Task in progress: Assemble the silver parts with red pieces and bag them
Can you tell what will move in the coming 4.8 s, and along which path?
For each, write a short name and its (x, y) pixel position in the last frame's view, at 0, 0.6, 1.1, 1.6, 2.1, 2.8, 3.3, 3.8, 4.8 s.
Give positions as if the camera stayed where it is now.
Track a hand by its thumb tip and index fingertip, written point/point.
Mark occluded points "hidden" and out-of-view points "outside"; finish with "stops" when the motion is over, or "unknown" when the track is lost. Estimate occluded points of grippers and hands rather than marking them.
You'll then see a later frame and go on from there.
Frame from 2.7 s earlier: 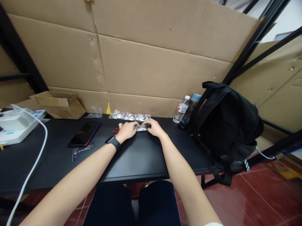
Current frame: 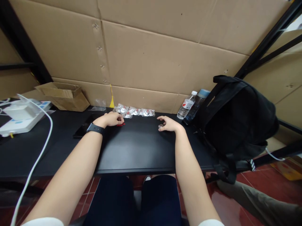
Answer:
round silver disc: (161, 126) (159, 126) (153, 120) (150, 116) (147, 114) (143, 113) (143, 126) (146, 127) (146, 127)
small red piece: (123, 124) (133, 118) (140, 117) (145, 116) (144, 115) (142, 115) (146, 125) stops
small red piece: (120, 126) (120, 126) (120, 126) (120, 126) (120, 126) hidden hidden (120, 126) (132, 127)
left hand: (122, 123)/(122, 123) (131, 119)/(131, 120) (141, 120)/(141, 119) (144, 116)/(144, 116) (144, 116)/(144, 117) (141, 115)/(142, 115) (136, 115)/(135, 116) (118, 128)/(117, 126) (131, 129)/(131, 128)
right hand: (159, 129)/(157, 120) (160, 130)/(157, 123) (152, 125)/(150, 113) (146, 121)/(150, 107) (146, 121)/(149, 108) (146, 117)/(146, 115) (146, 121)/(147, 124) (159, 131)/(158, 123) (158, 132)/(156, 126)

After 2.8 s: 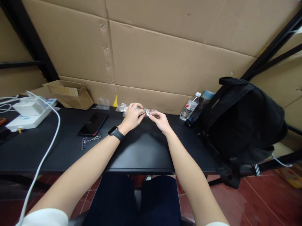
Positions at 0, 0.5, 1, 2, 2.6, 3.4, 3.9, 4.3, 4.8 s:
round silver disc: (147, 113) (147, 126) (149, 127) stops
round silver disc: hidden hidden (163, 128) (161, 129) (159, 121) (149, 116) (147, 117) (147, 121) (145, 124)
small red piece: (145, 115) (148, 125) stops
small red piece: hidden hidden (123, 126) (135, 127) (140, 123) (146, 115) (146, 117) (146, 122) (142, 126)
left hand: (144, 115)/(145, 115) (139, 114)/(138, 116) (120, 127)/(120, 125) (134, 128)/(134, 127) (139, 123)/(138, 123) (144, 116)/(145, 117) (144, 118)/(145, 119) (145, 119)/(144, 121) (139, 125)/(141, 124)
right hand: (149, 117)/(149, 116) (149, 121)/(149, 124) (161, 132)/(160, 124) (160, 133)/(159, 126) (158, 125)/(158, 119) (145, 121)/(148, 112) (147, 119)/(147, 120) (146, 124)/(147, 125) (144, 125)/(144, 126)

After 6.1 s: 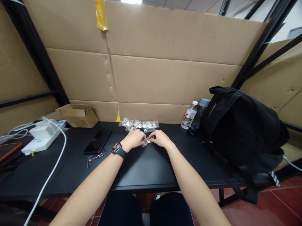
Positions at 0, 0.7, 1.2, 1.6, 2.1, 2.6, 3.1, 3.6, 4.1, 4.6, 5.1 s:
round silver disc: (150, 140) (153, 140) hidden hidden hidden hidden (160, 136) (158, 135) (157, 134) hidden hidden
small clear plastic bag: (148, 130) (148, 129) (147, 127) (146, 129) (147, 128) (149, 131) (153, 136) stops
left hand: (145, 142)/(145, 143) (136, 138)/(135, 141) (141, 126)/(141, 128) (145, 126)/(145, 127) (146, 127)/(146, 129) (148, 135)/(149, 133) (151, 145)/(154, 142) (151, 148)/(156, 144) (151, 148)/(156, 144) (149, 148)/(155, 144) (141, 143)/(149, 144)
right hand: (151, 141)/(149, 140) (156, 139)/(155, 140) (153, 126)/(153, 127) (148, 128)/(150, 128) (149, 128)/(148, 123) (155, 125)/(156, 120) (160, 140)/(157, 134) (157, 142)/(156, 135) (154, 138)/(156, 134) (151, 135)/(155, 130) (153, 134)/(155, 131)

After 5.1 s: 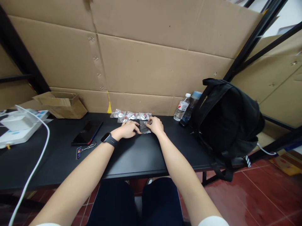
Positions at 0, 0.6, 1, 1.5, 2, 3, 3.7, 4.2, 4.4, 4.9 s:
small clear plastic bag: (145, 127) (144, 128) (143, 125) (143, 122) (143, 125) (140, 123) (137, 121) stops
left hand: (134, 133)/(141, 134) (136, 127)/(140, 123) (137, 125)/(138, 126) (138, 124)/(139, 124) (138, 127)/(140, 126) (135, 125)/(136, 121) (132, 124)/(134, 117) (131, 123)/(133, 118) (133, 124)/(134, 119) (133, 125)/(133, 117)
right hand: (146, 125)/(148, 122) (149, 128)/(148, 124) (148, 126)/(148, 127) (149, 124)/(148, 125) (148, 125)/(147, 120) (147, 126)/(145, 120) (136, 131)/(134, 127) (138, 131)/(137, 125) (138, 131)/(137, 126) (141, 131)/(141, 124)

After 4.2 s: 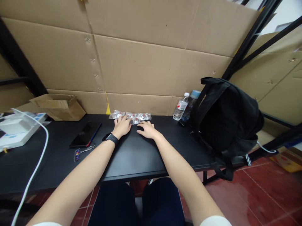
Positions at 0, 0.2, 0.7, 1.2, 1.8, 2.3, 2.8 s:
small clear plastic bag: (135, 121) (135, 121) (135, 121) (135, 121) (135, 121) (138, 123) (142, 128)
left hand: (131, 124)/(132, 119) (133, 124)/(133, 119) (133, 126)/(133, 118) (142, 133)/(144, 127) unknown
right hand: (137, 131)/(137, 126) (137, 132)/(136, 127) (141, 132)/(140, 125) (145, 130)/(150, 121) (145, 131)/(149, 122) (145, 131)/(149, 122) (143, 126)/(142, 123)

